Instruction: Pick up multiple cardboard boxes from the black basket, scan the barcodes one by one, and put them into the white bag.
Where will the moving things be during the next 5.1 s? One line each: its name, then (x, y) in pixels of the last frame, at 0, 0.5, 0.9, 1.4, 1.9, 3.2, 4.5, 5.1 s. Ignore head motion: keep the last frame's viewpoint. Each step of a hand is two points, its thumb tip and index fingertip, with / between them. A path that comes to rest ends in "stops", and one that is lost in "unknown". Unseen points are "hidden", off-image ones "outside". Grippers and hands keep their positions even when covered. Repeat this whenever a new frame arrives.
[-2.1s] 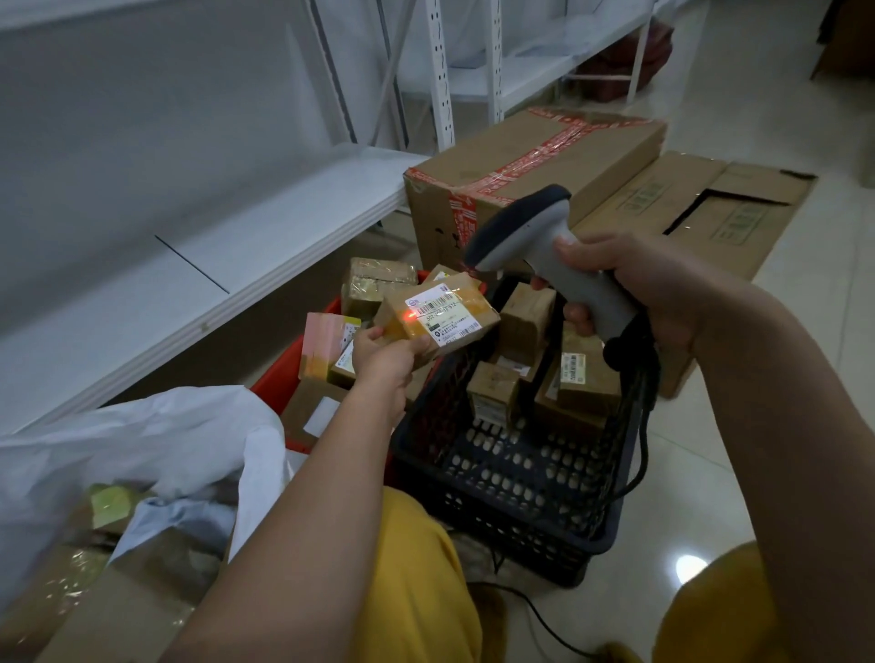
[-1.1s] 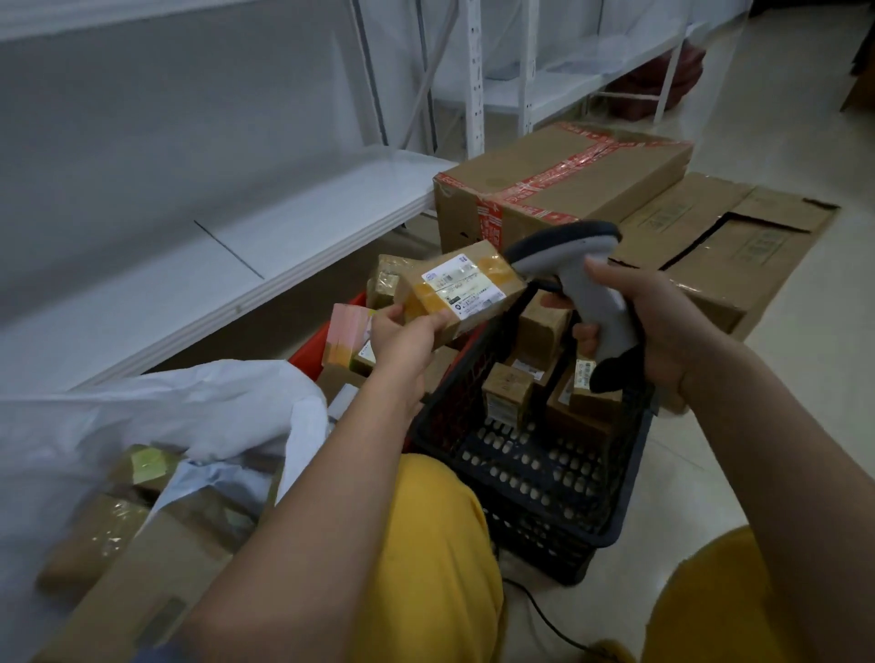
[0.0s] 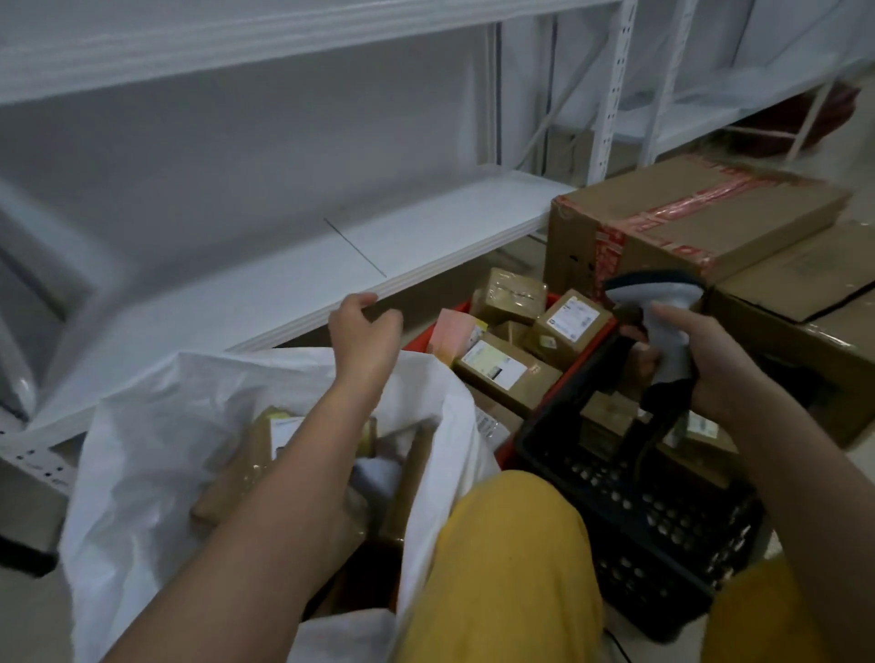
handheld barcode scanner: (662, 325) (757, 351) (733, 355) (752, 342) (797, 313) (792, 326) (791, 308) (695, 270)
taped box with large green-white label: (608, 421) (608, 421) (608, 417) (628, 430) (640, 372) (671, 297) (616, 337) (458, 273)
left hand: (388, 311)/(374, 290) (631, 407)/(616, 394) (609, 439)/(632, 396) (643, 433)/(628, 390) (639, 354)/(613, 356) (691, 321)/(677, 316) (647, 345)/(604, 346) (449, 285)/(440, 294)
right hand: (643, 302)/(630, 318) (737, 334)/(729, 344) (720, 346)/(713, 356) (736, 327)/(730, 337) (770, 294)/(771, 305) (752, 307)/(740, 323) (792, 280)/(757, 308) (670, 251)/(657, 273)

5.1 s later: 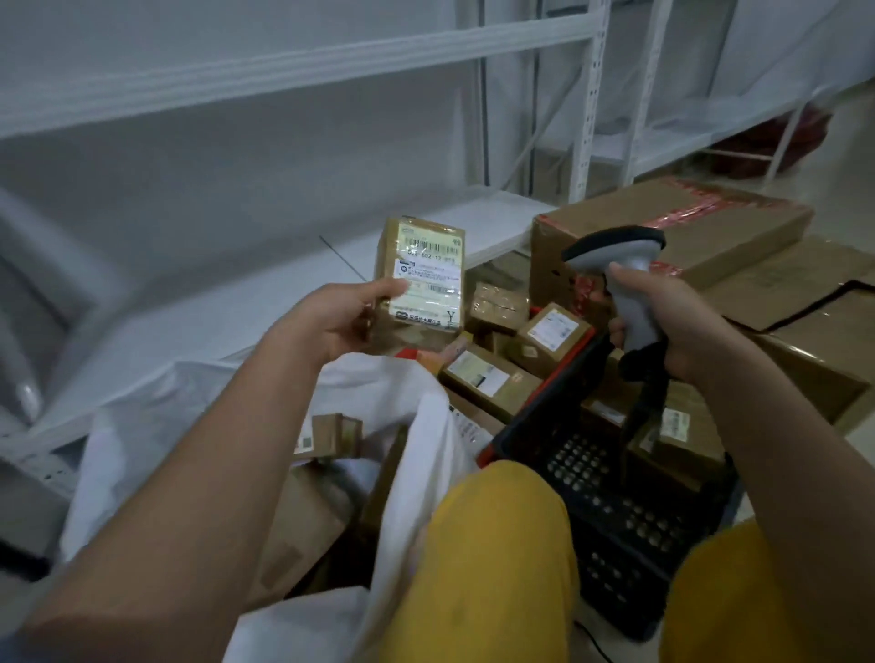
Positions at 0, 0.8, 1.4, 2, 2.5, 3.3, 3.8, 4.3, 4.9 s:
handheld barcode scanner: (626, 280) (611, 306) (715, 349) (748, 372) (767, 357) (752, 311) (776, 299) (711, 306) (731, 301)
taped box with large green-white label: (421, 284) (345, 444) stops
long taped box with red sticker: (690, 427) (690, 427) (690, 427) (696, 423) (685, 417) (628, 297) (663, 327) (558, 325) (554, 328)
left hand: (409, 295)/(402, 304) (351, 372)/(330, 360) (629, 402)/(608, 401) (685, 434)/(662, 442) (670, 410)/(658, 416) (660, 337)/(658, 335) (599, 317)/(591, 316) (546, 326)/(524, 327) (542, 329)/(518, 331)
right hand: (603, 263)/(595, 283) (587, 289)/(584, 306) (697, 339)/(691, 350) (729, 360)/(725, 367) (742, 348)/(748, 353) (714, 292)/(724, 313) (742, 295)/(747, 304) (720, 286)/(692, 319) (741, 279)/(717, 306)

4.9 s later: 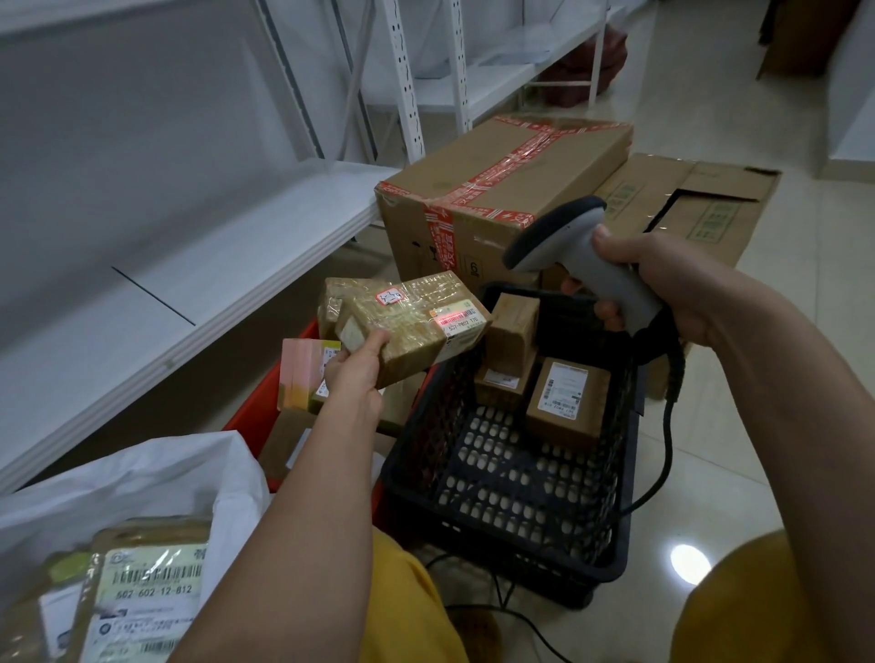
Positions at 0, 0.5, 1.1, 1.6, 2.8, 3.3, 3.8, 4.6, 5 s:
handheld barcode scanner: (581, 257) (568, 278) (314, 352) (313, 356) (595, 338) (600, 327) (610, 319) (655, 272) (625, 305)
long taped box with red sticker: (413, 323) (389, 303) outside outside hidden hidden hidden (57, 532) (57, 532)
wide brown box with white label: (567, 399) (567, 399) (567, 399) (567, 399) (567, 399) (568, 401) (576, 395) (531, 345) (511, 379)
left hand: (394, 333)/(372, 339) (362, 321)/(347, 330) outside outside (525, 401)/(505, 400) (567, 418)/(530, 418) (567, 403)/(540, 410) (478, 315)/(457, 324) (462, 296)/(450, 289)
right hand: (585, 228)/(568, 265) (548, 257)/(539, 285) (282, 391)/(280, 402) (294, 379)/(282, 392) (576, 356)/(575, 347) (579, 338)/(581, 332) (587, 327)/(592, 320) (609, 285)/(628, 283) (603, 316)/(583, 321)

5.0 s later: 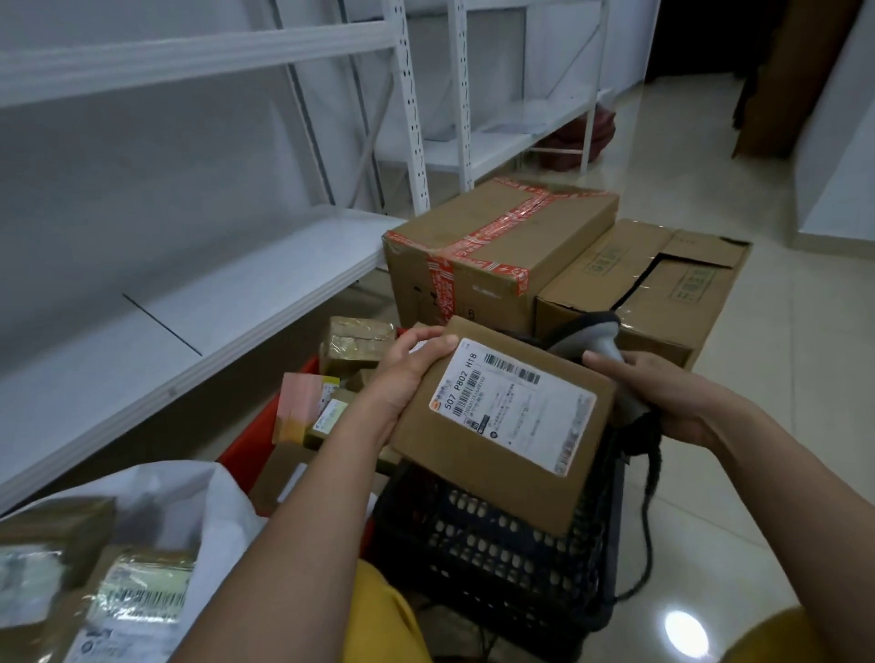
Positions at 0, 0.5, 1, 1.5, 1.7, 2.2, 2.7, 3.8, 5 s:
handheld barcode scanner: (604, 358) (588, 352) (587, 338) (594, 289) (591, 288) (594, 287) (515, 274) (272, 440) (318, 398)
wide brown box with white label: (503, 421) (493, 366) (476, 324) (438, 366) (433, 364) (428, 361) (357, 337) outside outside
white woven bag: (130, 561) (130, 561) (130, 561) (130, 561) (130, 561) (130, 561) (130, 561) outside outside
left hand: (463, 343)/(451, 336) (429, 333)/(394, 345) (454, 343)/(427, 345) (431, 364)/(390, 372) (426, 367)/(382, 375) (421, 365)/(379, 374) (339, 343)/(295, 353) outside outside
right hand: (584, 367)/(569, 370) (572, 371)/(552, 363) (549, 321)/(553, 350) (590, 272)/(567, 303) (589, 267)/(564, 290) (591, 261)/(562, 289) (491, 258)/(481, 280) (260, 490)/(284, 471) (282, 436)/(309, 439)

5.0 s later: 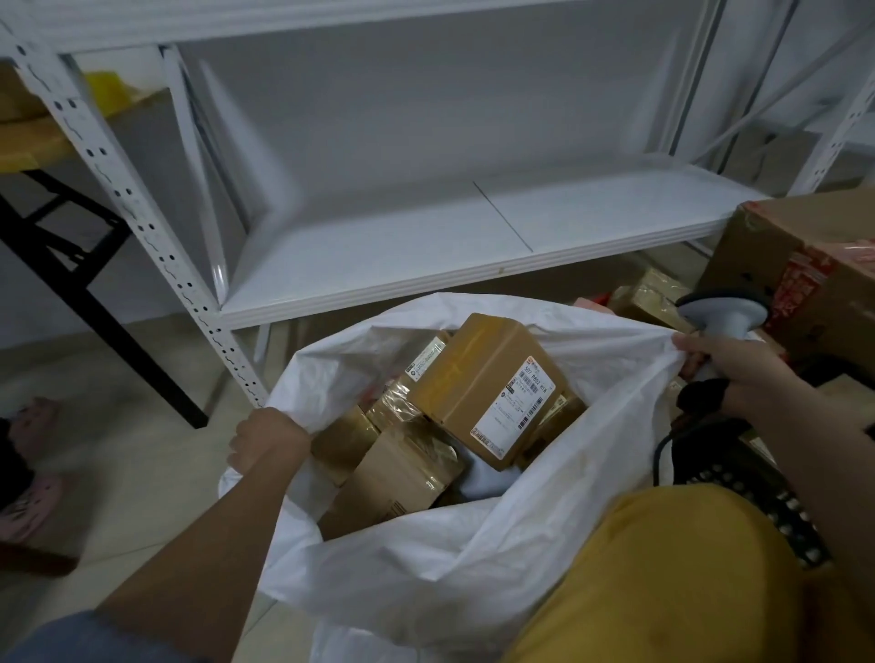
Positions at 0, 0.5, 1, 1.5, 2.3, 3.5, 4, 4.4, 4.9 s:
handheld barcode scanner: (722, 328) (717, 338) (705, 237) (708, 239) (785, 320) outside outside outside outside
small box with blue-marked label: (822, 422) (822, 422) (822, 422) (822, 422) (822, 422) (823, 415) (868, 415) outside outside
white woven bag: (458, 465) (465, 474) (458, 418) (476, 414) (463, 438) hidden (492, 365) stops
left hand: (281, 434)/(263, 429) (267, 461)/(243, 457) (298, 280)/(295, 289) (353, 284)/(344, 291) (405, 297)/(365, 275) (857, 433)/(839, 403) outside/(838, 384) outside outside
right hand: (665, 343)/(685, 358) (666, 351)/(682, 359) (644, 258)/(673, 257) (650, 267)/(675, 271) (717, 336)/(742, 356) outside outside outside outside

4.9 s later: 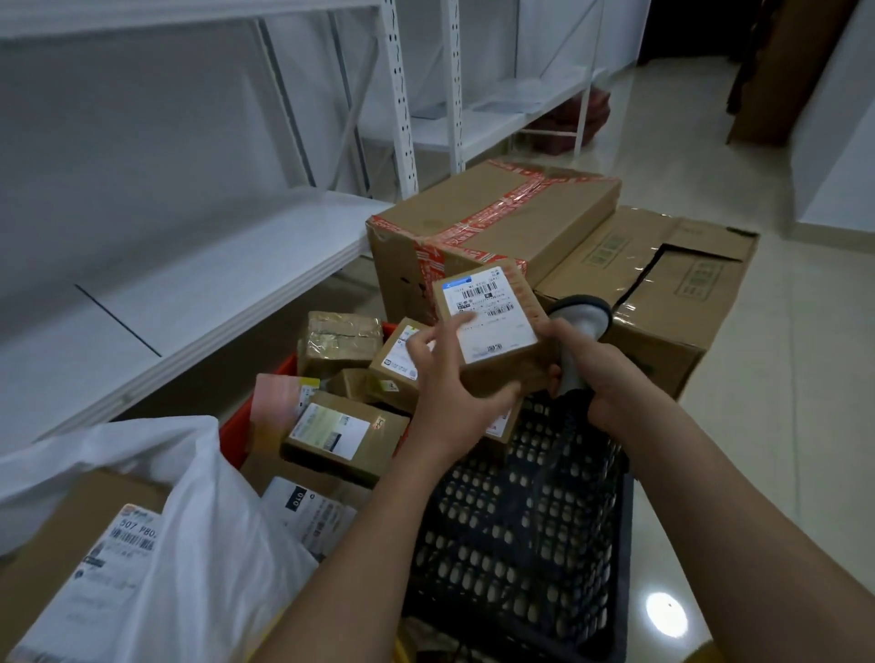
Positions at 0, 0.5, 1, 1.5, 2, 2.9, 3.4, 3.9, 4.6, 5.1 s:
handheld barcode scanner: (576, 335) (573, 327) (528, 298) (534, 294) (545, 297) (469, 346) (551, 390) (557, 389) (564, 387) (574, 387)
small box with blue-marked label: (492, 325) (460, 346) (427, 371) (425, 375) (396, 336) hidden hidden hidden hidden hidden
small flat box with white label: (502, 424) (502, 424) (502, 424) (502, 424) (502, 424) (502, 424) (502, 424) (491, 415) (537, 433) (550, 434)
left hand: (508, 375)/(471, 310) (458, 370)/(447, 363) (435, 381)/(411, 388) (431, 386)/(405, 392) (406, 361)/(373, 362) (21, 414)/outside (489, 411)/(469, 408) (500, 428)/(468, 417) (538, 432)/(531, 437) (533, 428)/(526, 433)
right hand: (532, 326)/(540, 351) (542, 303)/(550, 342) (525, 278)/(512, 313) (534, 270)/(516, 300) (547, 271)/(527, 303) (468, 321)/(457, 355) (552, 371)/(545, 402) (561, 372)/(550, 394) (567, 369)/(555, 391) (577, 366)/(564, 385)

